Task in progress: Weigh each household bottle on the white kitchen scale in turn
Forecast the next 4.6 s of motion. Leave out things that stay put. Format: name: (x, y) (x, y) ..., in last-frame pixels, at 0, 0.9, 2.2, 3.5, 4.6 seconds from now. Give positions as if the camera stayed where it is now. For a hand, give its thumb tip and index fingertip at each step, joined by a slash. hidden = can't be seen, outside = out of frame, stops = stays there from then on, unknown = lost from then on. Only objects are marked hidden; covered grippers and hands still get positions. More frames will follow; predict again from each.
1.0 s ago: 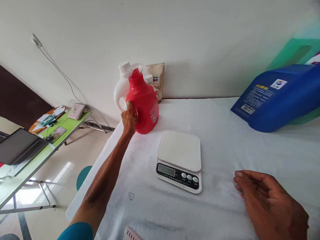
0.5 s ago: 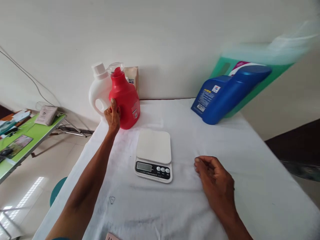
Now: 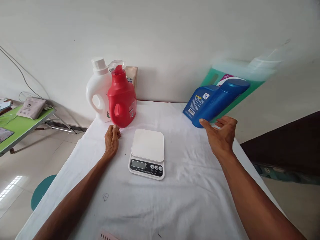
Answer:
blue oil bottle: (213, 102) (188, 115) (173, 124) (173, 124) (158, 126)
left hand: (115, 124)/(119, 132) (116, 123)/(120, 132) (118, 125)/(120, 133) (122, 126)/(121, 132) (124, 127)/(122, 132)
right hand: (197, 118)/(221, 118) (175, 123)/(193, 112) (190, 139)/(176, 138) (178, 145)/(179, 149) (150, 136)/(161, 131)

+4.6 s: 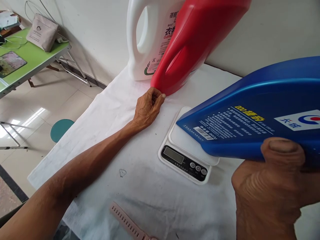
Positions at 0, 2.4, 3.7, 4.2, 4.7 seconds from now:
blue oil bottle: (265, 113) (125, 61) (126, 56) (128, 56) (130, 58)
left hand: (166, 94)/(160, 101) (131, 78)/(117, 66) (134, 94)/(113, 78) stops
right hand: (266, 135)/(272, 127) outside outside unknown

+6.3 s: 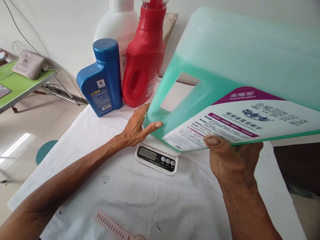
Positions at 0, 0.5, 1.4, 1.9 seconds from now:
translucent jug of green cleaner: (230, 97) (225, 92) (217, 93) (216, 95)
left hand: (162, 124)/(160, 108) (163, 128)/(156, 112) (158, 131)/(151, 113) (157, 132)/(152, 113)
right hand: (196, 133)/(229, 106) (182, 145)/(200, 130) (179, 146)/(193, 135) (180, 146)/(194, 137)

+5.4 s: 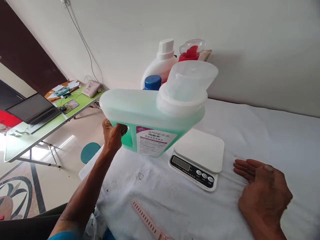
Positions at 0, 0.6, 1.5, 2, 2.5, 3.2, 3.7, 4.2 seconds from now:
red detergent bottle: (189, 56) (189, 56) (192, 66) (198, 82) (199, 85) (212, 91) (274, 107) outside
translucent jug of green cleaner: hidden (150, 117) (155, 108) stops
right hand: (257, 164)/(246, 163) (262, 163)/(245, 162) (191, 75)/(190, 82) (184, 95)/(188, 83) (184, 97)/(186, 85) (198, 98)/(209, 83) (261, 116)/(287, 98) (308, 125)/outside

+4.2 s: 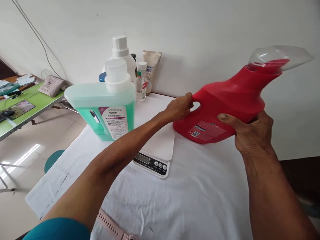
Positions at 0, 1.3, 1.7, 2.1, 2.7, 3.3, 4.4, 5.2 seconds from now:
red detergent bottle: (224, 110) (190, 113) (188, 113) (189, 112) (189, 112) (189, 112) (180, 115) (241, 91)
left hand: (189, 106)/(193, 104) (148, 119)/(153, 114) (150, 127)/(160, 108) (115, 138)/(117, 155) (123, 143)/(119, 160) (123, 141)/(119, 158) (161, 133)/(143, 115) (236, 101)/(204, 98)
right hand: (214, 116)/(229, 104) (175, 129)/(186, 110) (176, 131)/(184, 110) (224, 125)/(198, 129) (202, 147)/(189, 150) (199, 146)/(189, 150) (173, 132)/(189, 118) (232, 100)/(257, 96)

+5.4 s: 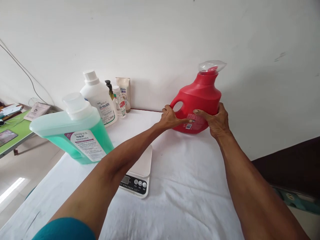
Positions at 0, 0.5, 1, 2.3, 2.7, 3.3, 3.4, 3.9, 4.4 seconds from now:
red detergent bottle: (197, 104) (195, 99) (186, 101) stops
small clear bottle with white cap and green label: (119, 102) (119, 102) (119, 102) hidden hidden (129, 138) (130, 138) (140, 137) (140, 137)
left hand: (192, 123)/(174, 108) (189, 112)/(170, 102) (195, 179)/(193, 142) (105, 168)/(100, 179) (103, 167)/(99, 179) (104, 164)/(98, 176) (104, 164)/(98, 176) (104, 162)/(98, 174) (106, 160)/(102, 173)
right hand: (190, 111)/(205, 105) (187, 111)/(200, 100) (182, 109)/(206, 105) unknown

